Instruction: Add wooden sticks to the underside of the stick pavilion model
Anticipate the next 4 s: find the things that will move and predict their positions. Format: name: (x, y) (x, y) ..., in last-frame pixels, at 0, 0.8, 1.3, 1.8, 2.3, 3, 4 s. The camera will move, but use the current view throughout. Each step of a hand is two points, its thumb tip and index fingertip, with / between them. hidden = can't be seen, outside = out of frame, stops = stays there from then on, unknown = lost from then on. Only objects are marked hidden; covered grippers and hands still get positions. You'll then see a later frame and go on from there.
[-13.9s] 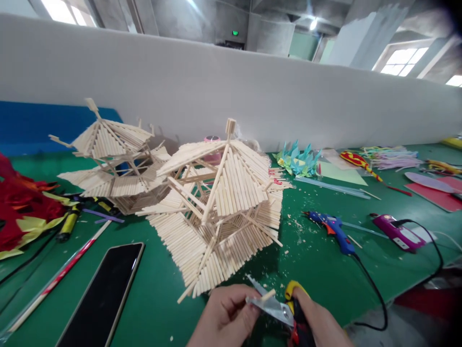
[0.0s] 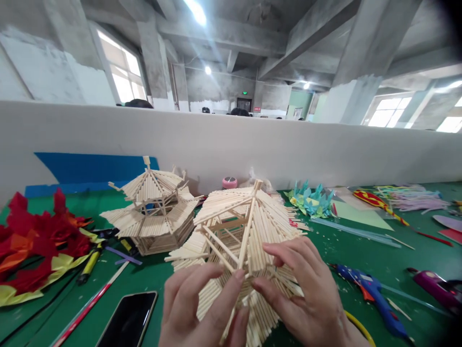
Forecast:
right hand: (261, 282)/(265, 253) (256, 269)/(266, 257) (256, 266)/(265, 255) (260, 273)/(267, 259) (258, 268)/(265, 258) (257, 269)/(266, 259) (261, 284)/(244, 282)

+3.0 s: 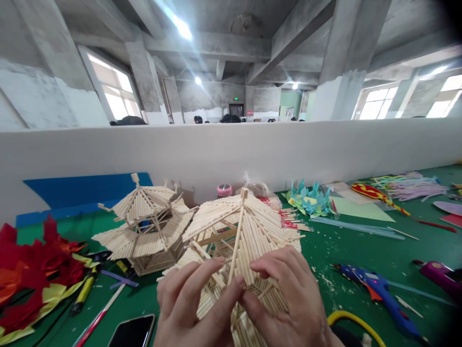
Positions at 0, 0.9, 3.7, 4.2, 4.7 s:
left hand: (214, 301)/(238, 285) (204, 295)/(232, 276) (203, 297)/(230, 284) (209, 292)/(225, 269) (220, 287)/(231, 269)
right hand: (247, 286)/(255, 274) (250, 302)/(236, 300) unknown

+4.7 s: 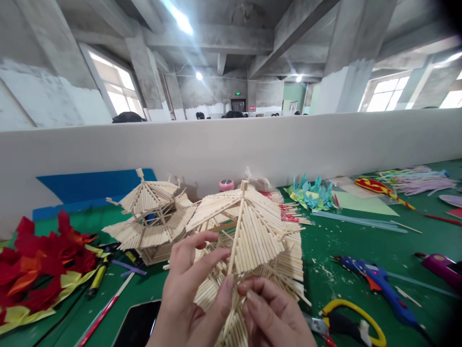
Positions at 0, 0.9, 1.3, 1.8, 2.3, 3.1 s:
left hand: (220, 273)/(231, 256) (219, 277)/(229, 259) (217, 272)/(231, 259) (220, 271)/(232, 257) (220, 265)/(232, 256) outside
right hand: (248, 291)/(241, 292) (243, 273)/(245, 313) (243, 275)/(234, 293) (245, 276)/(232, 287) (241, 275)/(232, 289) (339, 343)/outside

